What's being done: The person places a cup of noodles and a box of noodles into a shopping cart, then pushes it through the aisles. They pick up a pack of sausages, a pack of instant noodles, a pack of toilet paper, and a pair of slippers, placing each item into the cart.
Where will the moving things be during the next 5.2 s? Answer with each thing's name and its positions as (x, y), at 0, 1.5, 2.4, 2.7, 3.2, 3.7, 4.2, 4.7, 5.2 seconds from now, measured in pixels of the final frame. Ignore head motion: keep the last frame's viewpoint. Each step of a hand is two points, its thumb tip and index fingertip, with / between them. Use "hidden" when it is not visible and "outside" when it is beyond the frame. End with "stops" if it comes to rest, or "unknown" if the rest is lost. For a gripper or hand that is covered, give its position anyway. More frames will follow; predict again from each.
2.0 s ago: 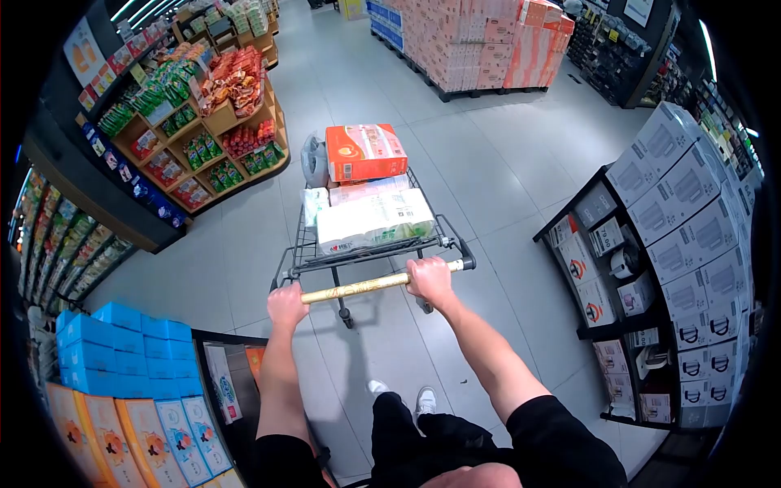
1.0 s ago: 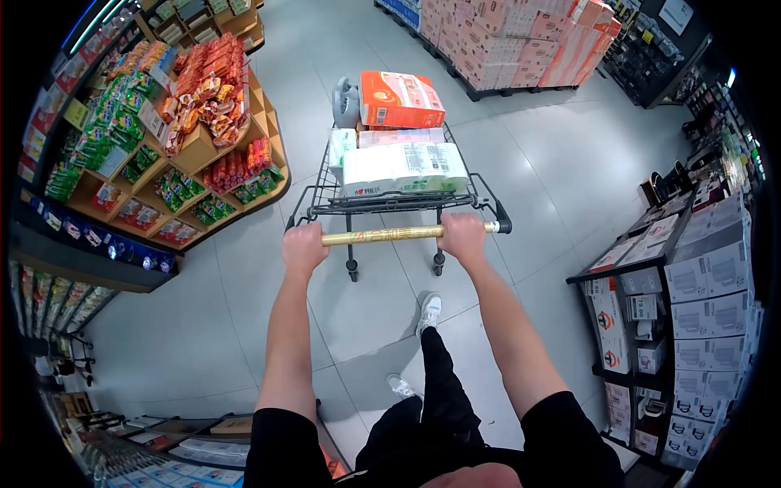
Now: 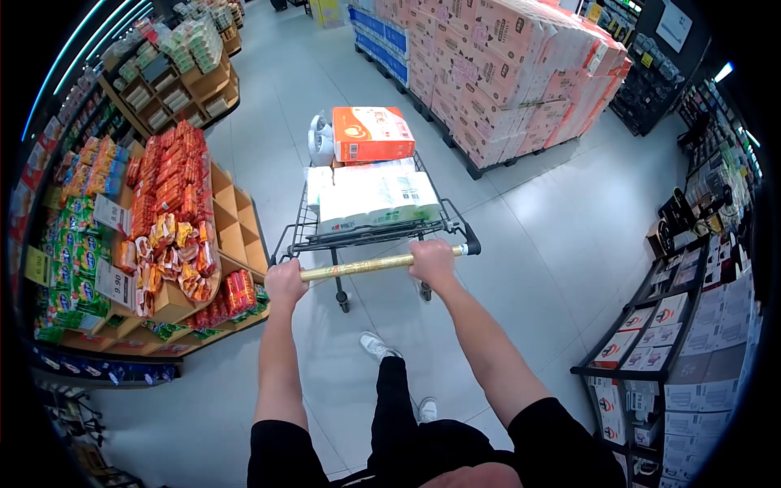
metal shopping cart with yellow handle: (372, 213) (361, 61) (336, 30) (329, 23) (323, 12) (309, 8) (306, 4) stops
left hand: (300, 270)/(295, 274) (328, 94)/(327, 92) (316, 51)/(315, 49) (310, 41)/(309, 40) (305, 28)/(304, 27) (292, 20)/(292, 19) (292, 14)/(292, 13) (290, 11)/(289, 10) (286, 9)/(285, 7)
right hand: (414, 261)/(418, 257) (395, 78)/(397, 74) (365, 37)/(366, 34) (355, 28)/(355, 25) (344, 17)/(344, 14) (327, 12)/(329, 11) (328, 5)/(332, 5) (321, 3)/(324, 6) (312, 4)/(315, 5)

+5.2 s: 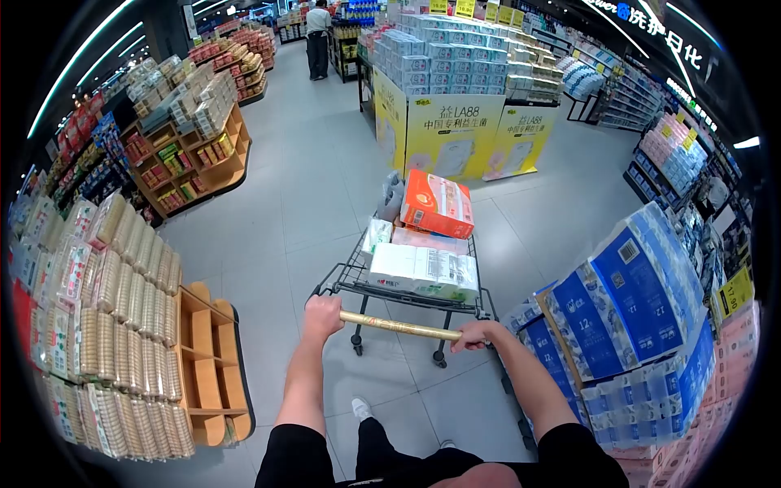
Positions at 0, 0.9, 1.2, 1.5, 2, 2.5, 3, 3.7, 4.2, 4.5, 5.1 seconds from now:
metal shopping cart with yellow handle: (415, 274) (419, 196) (432, 180) (431, 167) (443, 159) (472, 155) (505, 156) (536, 151) (550, 150) (560, 149) (577, 151)
left hand: (337, 310)/(336, 310) (356, 203)/(355, 200) (370, 182)/(370, 180) (383, 163)/(382, 160) (405, 152)/(404, 149) (432, 147)/(432, 144) (462, 151)/(461, 151) (500, 141)/(499, 140) (520, 139)/(519, 137) (533, 139)/(531, 138) (552, 140)/(551, 139)
right hand: (454, 352)/(461, 351) (425, 256)/(430, 258) (428, 231)/(434, 233) (425, 212)/(429, 216) (443, 199)/(447, 197) (471, 188)/(474, 185) (507, 187)/(512, 183) (536, 171)/(539, 169) (550, 167)/(553, 165) (561, 166)/(563, 164) (578, 165)/(579, 164)

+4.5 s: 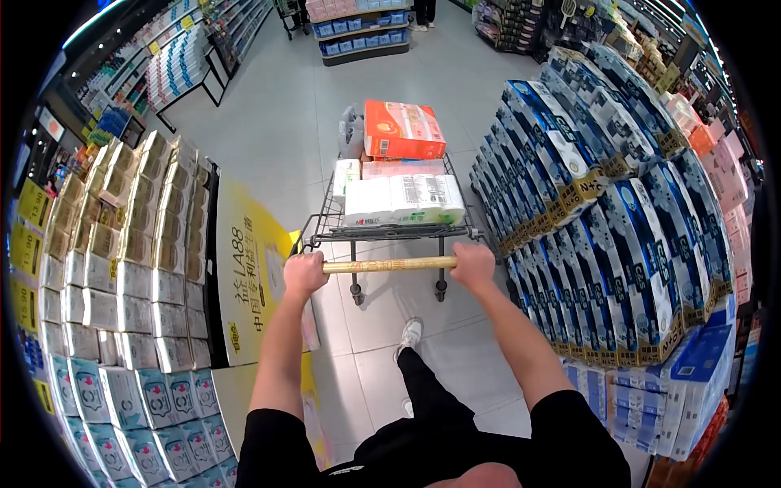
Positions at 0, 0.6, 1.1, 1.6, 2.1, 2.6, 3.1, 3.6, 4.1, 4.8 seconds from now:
metal shopping cart with yellow handle: (394, 211) (385, 124) (384, 82) (399, 60) (429, 50) (447, 46) (466, 44) (481, 49) (493, 53) (505, 56)
left hand: (322, 265)/(317, 267) (321, 169)/(315, 171) (319, 106)/(316, 105) (341, 71)/(337, 70) (373, 55)/(371, 53) (395, 46)/(394, 43) (425, 42)/(424, 40) (444, 43)/(443, 41) (453, 45)/(453, 43) (466, 45)/(465, 43)
right hand: (456, 262)/(460, 257) (433, 167)/(435, 163) (405, 121)/(405, 116) (408, 96)/(410, 92) (435, 76)/(437, 73) (452, 68)/(453, 66) (472, 65)/(473, 63) (486, 72)/(489, 70) (494, 70)/(497, 68) (499, 65)/(503, 72)

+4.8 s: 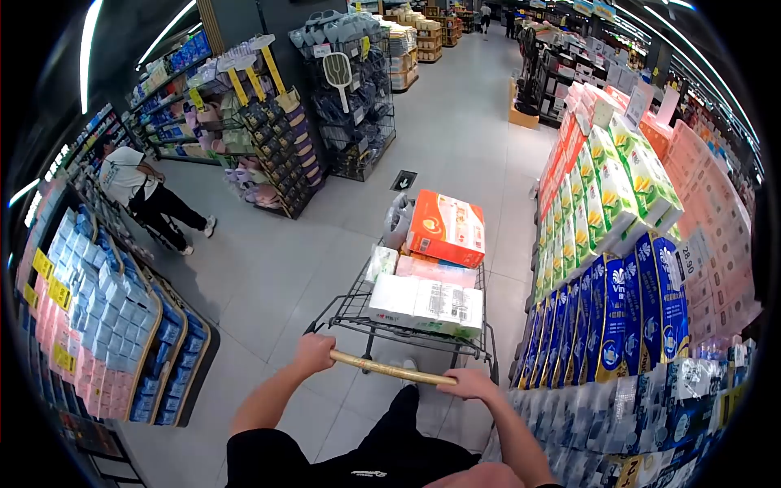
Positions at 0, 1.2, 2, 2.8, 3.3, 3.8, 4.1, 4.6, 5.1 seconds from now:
metal shopping cart with yellow handle: (420, 305) (427, 293) (427, 293) (427, 293) (427, 293) (427, 293) (427, 293) (427, 293) (436, 281)
green and white toilet paper pack: (426, 305) (437, 293) (440, 265) (435, 241) (444, 244) (506, 238) (612, 174) (639, 178) (639, 175)
left hand: (333, 352)/(329, 350) (395, 279)/(388, 288) (393, 242)/(387, 235) (399, 223)/(417, 221) (429, 230)/(446, 228) (459, 225)/(466, 227) (463, 292)/(469, 294) (482, 335)/(478, 336) (461, 335)/(458, 339)
right hand: (440, 389)/(451, 380) (480, 307)/(491, 303) (515, 288)/(503, 287) (499, 281)/(485, 262) (532, 279)/(520, 272) (561, 285)/(551, 272) (635, 213)/(657, 215) (639, 201)/(660, 206) (639, 195)/(664, 202)

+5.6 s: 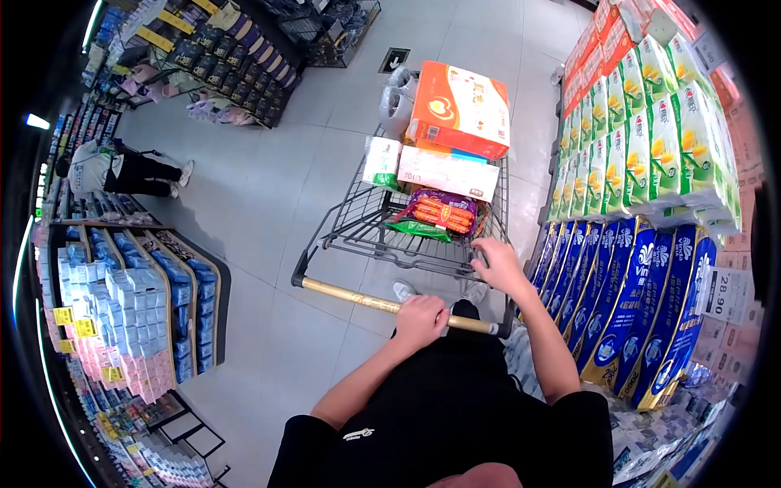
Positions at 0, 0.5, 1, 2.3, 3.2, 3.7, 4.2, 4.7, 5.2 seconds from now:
metal shopping cart with yellow handle: (421, 210) (435, 202) (429, 199) (454, 180) stops
gray-blue slippers in plastic bag: (398, 100) (398, 100) (396, 92) (384, 77) (204, 141) (176, 150) (191, 101) (222, 43) (223, 43)
left hand: (446, 311)/(438, 314) (397, 293)/(397, 285) (387, 272)/(383, 274) (388, 239)/(391, 238) (228, 202)/(213, 175) (160, 198)/(169, 182) (164, 143)/(180, 129) (186, 98)/(207, 86) (203, 74)/(211, 69)
right hand: (475, 263)/(475, 246) (448, 250)/(453, 246) (379, 108)/(395, 96) (391, 47)/(388, 42) (134, 209)/(124, 195) (175, 154)/(189, 128) (193, 109)/(207, 87) (215, 58)/(231, 43) (207, 63)/(226, 46)

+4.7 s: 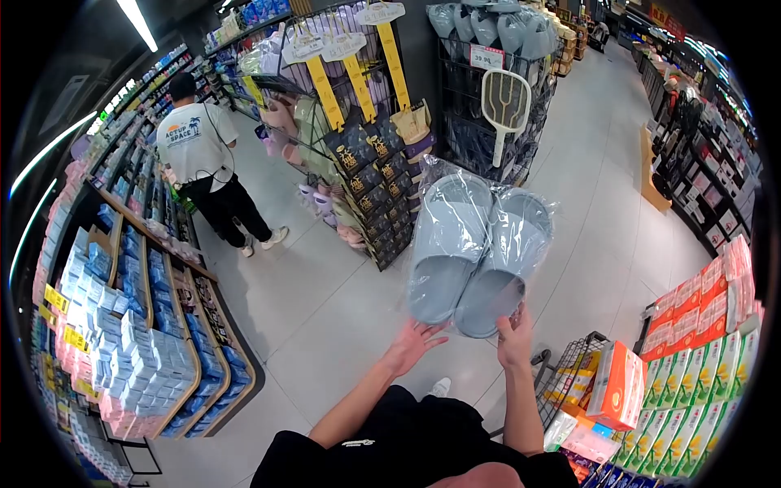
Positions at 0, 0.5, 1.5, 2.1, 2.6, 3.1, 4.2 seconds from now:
gray-blue slippers in plastic bag: (481, 253) (452, 218) (427, 169) (484, 188) (595, 212) (571, 141) (584, 140)
left hand: (410, 327)/(428, 303) (418, 263)/(423, 251) (398, 202)/(405, 199) (468, 232)/(461, 226) (558, 269)/(582, 244) (523, 182)/(524, 172) (563, 167)/(554, 163)
right hand: (498, 316)/(511, 287) (454, 277)/(475, 252) (451, 172)/(460, 171) (536, 236)/(543, 229) (589, 217)/(568, 201) (559, 138)/(535, 131) (576, 138)/(556, 141)

